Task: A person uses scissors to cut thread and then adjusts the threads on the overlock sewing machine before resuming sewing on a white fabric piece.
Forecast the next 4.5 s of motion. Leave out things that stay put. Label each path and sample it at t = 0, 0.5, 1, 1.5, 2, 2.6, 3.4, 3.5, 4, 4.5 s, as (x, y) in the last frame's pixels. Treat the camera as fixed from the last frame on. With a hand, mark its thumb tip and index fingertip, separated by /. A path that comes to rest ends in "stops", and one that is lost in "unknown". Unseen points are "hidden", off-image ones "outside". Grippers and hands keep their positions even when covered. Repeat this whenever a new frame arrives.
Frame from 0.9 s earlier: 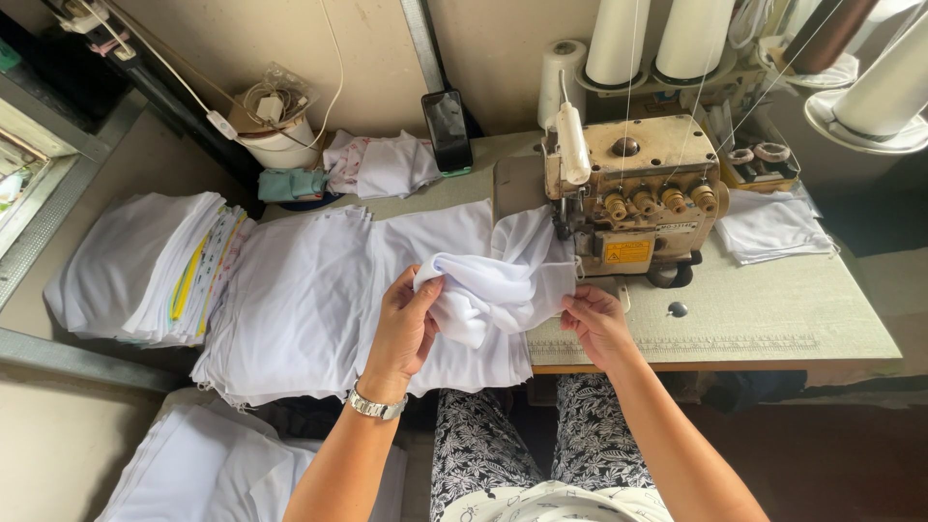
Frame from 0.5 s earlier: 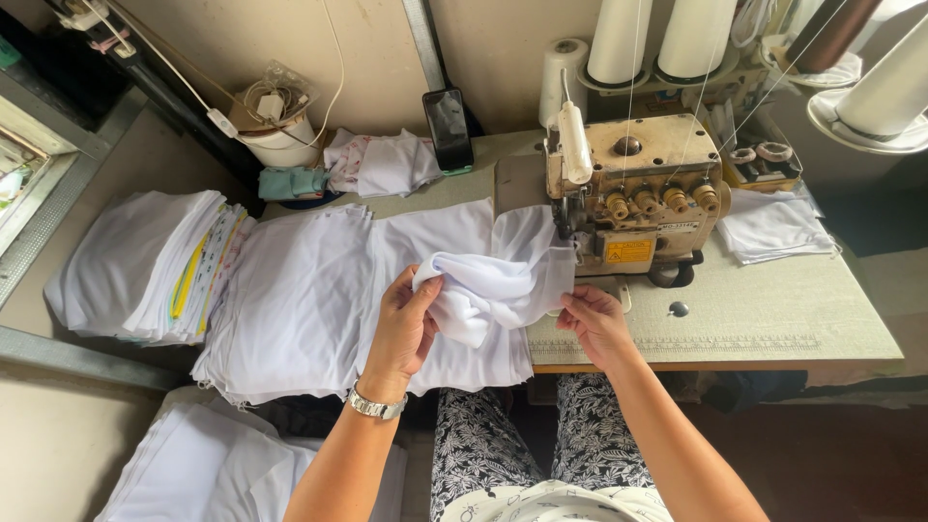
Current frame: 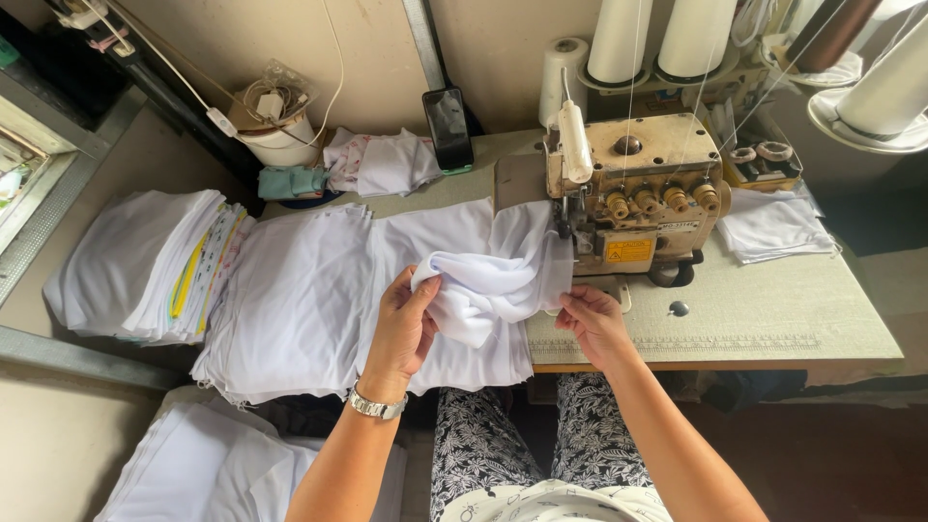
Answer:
white fabric piece: (499, 278) (489, 278) (472, 275) (460, 272) (449, 321) (566, 368) (540, 343) (516, 320) (500, 328) (472, 325)
left hand: (435, 269)/(431, 284) (430, 277)/(427, 285) (416, 289)/(413, 295) (411, 301)/(405, 305) (388, 364)/(385, 371) (549, 411)/(536, 407) (480, 318)/(458, 309) (454, 293)/(431, 276) (484, 291)/(485, 286) (442, 266)/(455, 273)
right hand: (564, 297)/(561, 294) (557, 299)/(559, 293) (534, 287)/(532, 254) (524, 260)/(522, 232) (514, 293)/(519, 252) (566, 269)/(568, 275) (595, 248)/(590, 242) (585, 252)/(580, 245) (541, 283)/(535, 269) (509, 337)/(505, 308)

